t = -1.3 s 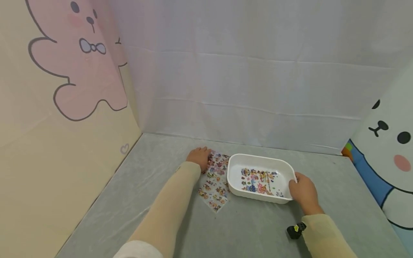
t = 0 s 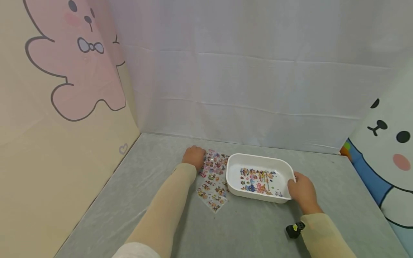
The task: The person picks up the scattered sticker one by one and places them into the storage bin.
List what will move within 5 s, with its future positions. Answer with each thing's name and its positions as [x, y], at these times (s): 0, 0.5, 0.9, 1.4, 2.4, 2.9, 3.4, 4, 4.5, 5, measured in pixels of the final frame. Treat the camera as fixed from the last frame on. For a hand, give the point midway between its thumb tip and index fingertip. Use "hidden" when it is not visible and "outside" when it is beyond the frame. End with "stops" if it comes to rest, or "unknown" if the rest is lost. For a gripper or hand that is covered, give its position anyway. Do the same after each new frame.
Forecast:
clear sheet of pink stickers: [212, 166] [210, 166] [207, 166] [204, 166] [200, 155] [210, 153] [222, 159] [239, 169] [252, 170] [261, 174]
left hand: [202, 156] [199, 159] [196, 160] [193, 157] [186, 146] [196, 146] [210, 150] [227, 157] [240, 158] [250, 161]

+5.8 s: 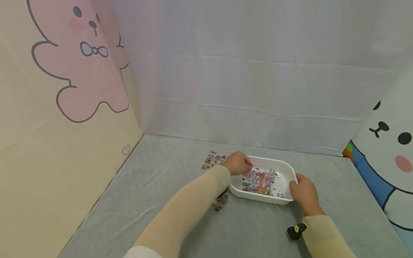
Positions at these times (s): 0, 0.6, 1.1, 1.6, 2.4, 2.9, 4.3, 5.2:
clear sheet of orange cartoon stickers: [221, 201] [221, 201] [221, 201] [221, 201] [221, 201] [214, 197] [211, 196] [206, 187]
left hand: [251, 168] [242, 162] [232, 165] [215, 174] [203, 192] [202, 196] [196, 195] [198, 195]

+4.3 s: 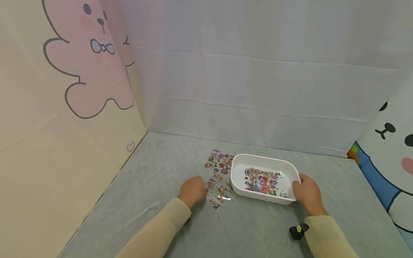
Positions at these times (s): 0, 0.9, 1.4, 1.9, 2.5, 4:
clear sheet of orange cartoon stickers: [217, 192] [213, 182] [214, 173] [224, 169] [241, 167] [264, 173]
left hand: [199, 193] [202, 192] [204, 180] [213, 176] [233, 174] [257, 178]

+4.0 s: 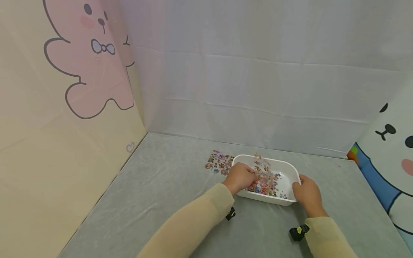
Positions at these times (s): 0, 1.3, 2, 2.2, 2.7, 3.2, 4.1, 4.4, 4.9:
clear sheet of orange cartoon stickers: [265, 174] [265, 184] stops
left hand: [257, 179] [236, 166] [220, 152] [219, 152] [216, 154] [215, 156] [215, 158] stops

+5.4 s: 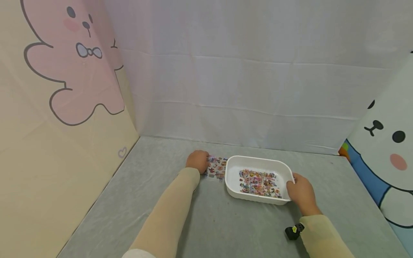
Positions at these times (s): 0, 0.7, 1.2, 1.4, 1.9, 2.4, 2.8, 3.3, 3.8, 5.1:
clear sheet of multicolored stickers: [215, 168] [213, 168] [212, 165] [210, 164] [209, 160] [210, 153] [218, 152] [234, 156] [248, 162] [261, 181]
left hand: [208, 160] [204, 165] [202, 160] [200, 157] [200, 154] [200, 148] [207, 145] [223, 148] [236, 152] [253, 171]

